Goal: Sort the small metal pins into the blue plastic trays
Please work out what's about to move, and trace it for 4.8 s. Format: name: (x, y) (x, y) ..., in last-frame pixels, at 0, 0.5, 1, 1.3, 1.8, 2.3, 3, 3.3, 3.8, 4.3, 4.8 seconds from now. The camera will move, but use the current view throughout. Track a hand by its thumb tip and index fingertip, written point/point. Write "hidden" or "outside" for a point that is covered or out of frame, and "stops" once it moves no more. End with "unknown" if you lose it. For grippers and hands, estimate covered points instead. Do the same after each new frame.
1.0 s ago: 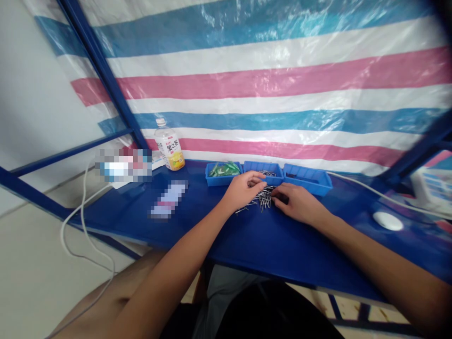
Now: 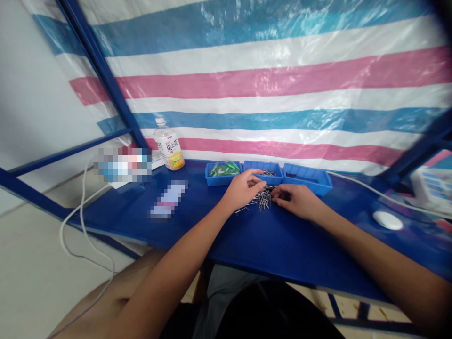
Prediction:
small dark metal pin: hidden hidden (272, 190) (269, 188) (269, 189) (269, 188) (270, 188) (268, 188) (269, 188) (272, 189) (284, 175)
left hand: (266, 185)/(265, 175) (266, 185)/(265, 176) (266, 185)/(267, 178) (269, 186)/(272, 181) (269, 191)/(266, 181) (273, 195)/(269, 182) (269, 191)/(273, 186) (266, 191)/(267, 178) (269, 189)/(260, 164) (272, 188)/(266, 169) (267, 178)/(264, 168)
right hand: (276, 200)/(273, 199) (278, 197)/(272, 198) (277, 192)/(271, 189) (274, 194)/(265, 193) (275, 192)/(269, 189) (273, 197)/(271, 192) (274, 191)/(271, 190) (273, 192)/(269, 191) (273, 191)/(268, 190) (270, 194)/(271, 202) (282, 179)/(284, 191)

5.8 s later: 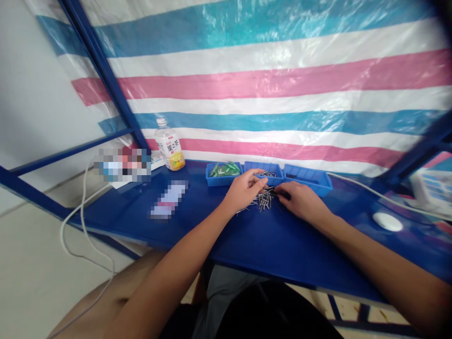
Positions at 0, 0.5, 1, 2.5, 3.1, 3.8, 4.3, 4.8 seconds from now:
small dark metal pin: hidden (276, 187) (270, 188) (270, 187) (270, 189) (293, 169) hidden hidden
left hand: (268, 180)/(266, 173) (269, 185)/(269, 176) (268, 190)/(273, 186) (267, 192)/(266, 173) (271, 192)/(269, 171) (269, 182)/(270, 176) (268, 183)/(269, 179) (270, 185)/(271, 184)
right hand: (280, 195)/(275, 194) (279, 190)/(277, 185) (274, 193)/(271, 191) (274, 191)/(269, 184) (271, 196)/(266, 197) (292, 171)/(286, 177) (289, 191)/(286, 188) (288, 196)/(282, 195)

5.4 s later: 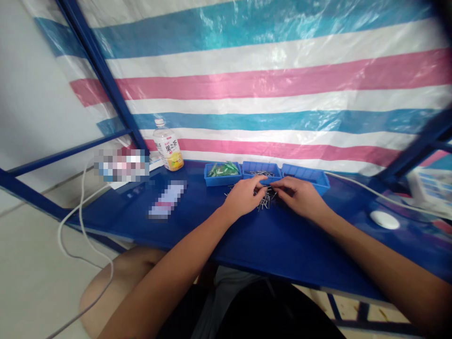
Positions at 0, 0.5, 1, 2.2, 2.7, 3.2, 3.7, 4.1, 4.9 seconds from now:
small dark metal pin: (273, 187) (270, 187) (272, 190) (269, 187) (269, 189) (270, 189) (287, 174) hidden hidden
left hand: (266, 189)/(270, 179) (267, 189)/(276, 185) (270, 190)/(277, 189) (266, 187)/(265, 174) (268, 192)/(268, 187) (267, 191)/(271, 174) (269, 184)/(266, 172) (266, 183)/(266, 174) (269, 191)/(274, 183)
right hand: (277, 189)/(270, 187) (274, 190)/(272, 189) (274, 193)/(275, 192) (272, 190)/(270, 184) (271, 192)/(270, 192) (270, 193)/(268, 194) (287, 172)/(282, 179) (285, 192)/(282, 192) (274, 187)/(275, 186)

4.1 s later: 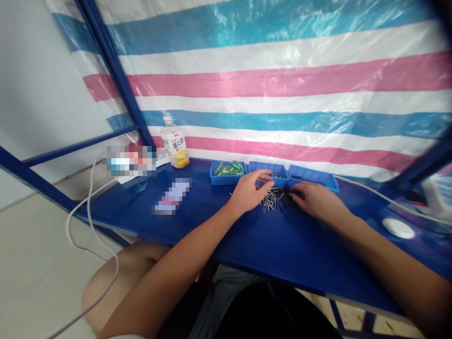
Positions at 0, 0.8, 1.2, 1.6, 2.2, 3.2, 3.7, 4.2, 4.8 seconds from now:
small dark metal pin: hidden (279, 187) (278, 188) (281, 191) (277, 189) (276, 191) (300, 174) hidden hidden
left hand: (273, 183)/(274, 174) (276, 192)/(281, 184) (275, 189)/(282, 186) (277, 193)/(281, 181) (276, 190)/(281, 185) (276, 190)/(277, 182) (274, 181)/(272, 173) stops
right hand: (292, 194)/(289, 194) (282, 188)/(282, 187) (280, 190)/(280, 190) (283, 194)/(280, 185) (278, 191)/(278, 189) (276, 195)/(274, 196) (304, 169)/(297, 176) (292, 196)/(285, 194) (292, 197)/(285, 197)

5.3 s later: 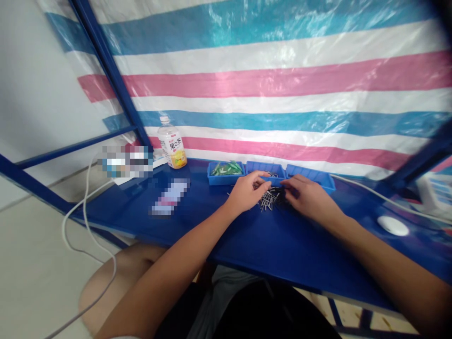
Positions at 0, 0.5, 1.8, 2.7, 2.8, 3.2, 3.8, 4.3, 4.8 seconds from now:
small dark metal pin: (282, 186) (274, 188) (275, 191) (275, 190) (273, 190) (273, 189) (273, 190) (294, 176) hidden
left hand: (272, 184)/(272, 177) (272, 190)/(282, 185) (275, 195)/(273, 180) (274, 191)/(278, 187) (273, 192)/(276, 187) (270, 194)/(265, 182) (269, 193)/(271, 182) (262, 179)/(263, 168) (258, 175)/(260, 168)
right hand: (287, 191)/(279, 187) (280, 193)/(275, 192) (279, 197)/(277, 192) (277, 193)/(276, 191) (275, 194)/(274, 191) (277, 192)/(274, 183) (277, 194)/(273, 195) (301, 176)/(301, 181) (272, 203)/(264, 193)

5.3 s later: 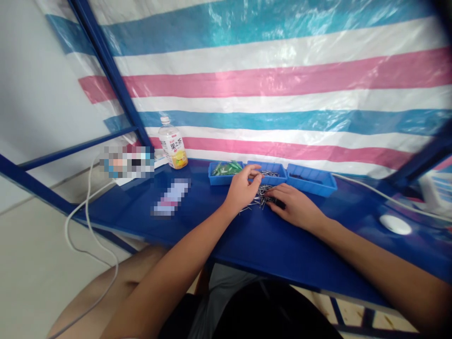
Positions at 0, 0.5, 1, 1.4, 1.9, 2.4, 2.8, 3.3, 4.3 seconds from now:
left hand: (262, 176)/(263, 169) (263, 178)/(266, 171) (270, 185)/(276, 180) (270, 184)/(275, 181) (271, 185)/(278, 180) (272, 190)/(281, 186) (272, 187)/(270, 185) (270, 188)/(271, 179) (268, 176)/(266, 169)
right hand: (269, 203)/(263, 199) (272, 200)/(267, 200) (279, 191)/(281, 184) (277, 191)/(281, 184) (278, 193)/(278, 181) (276, 190)/(279, 190) (274, 192)/(273, 189) (275, 192)/(273, 192) (284, 195)/(280, 193)

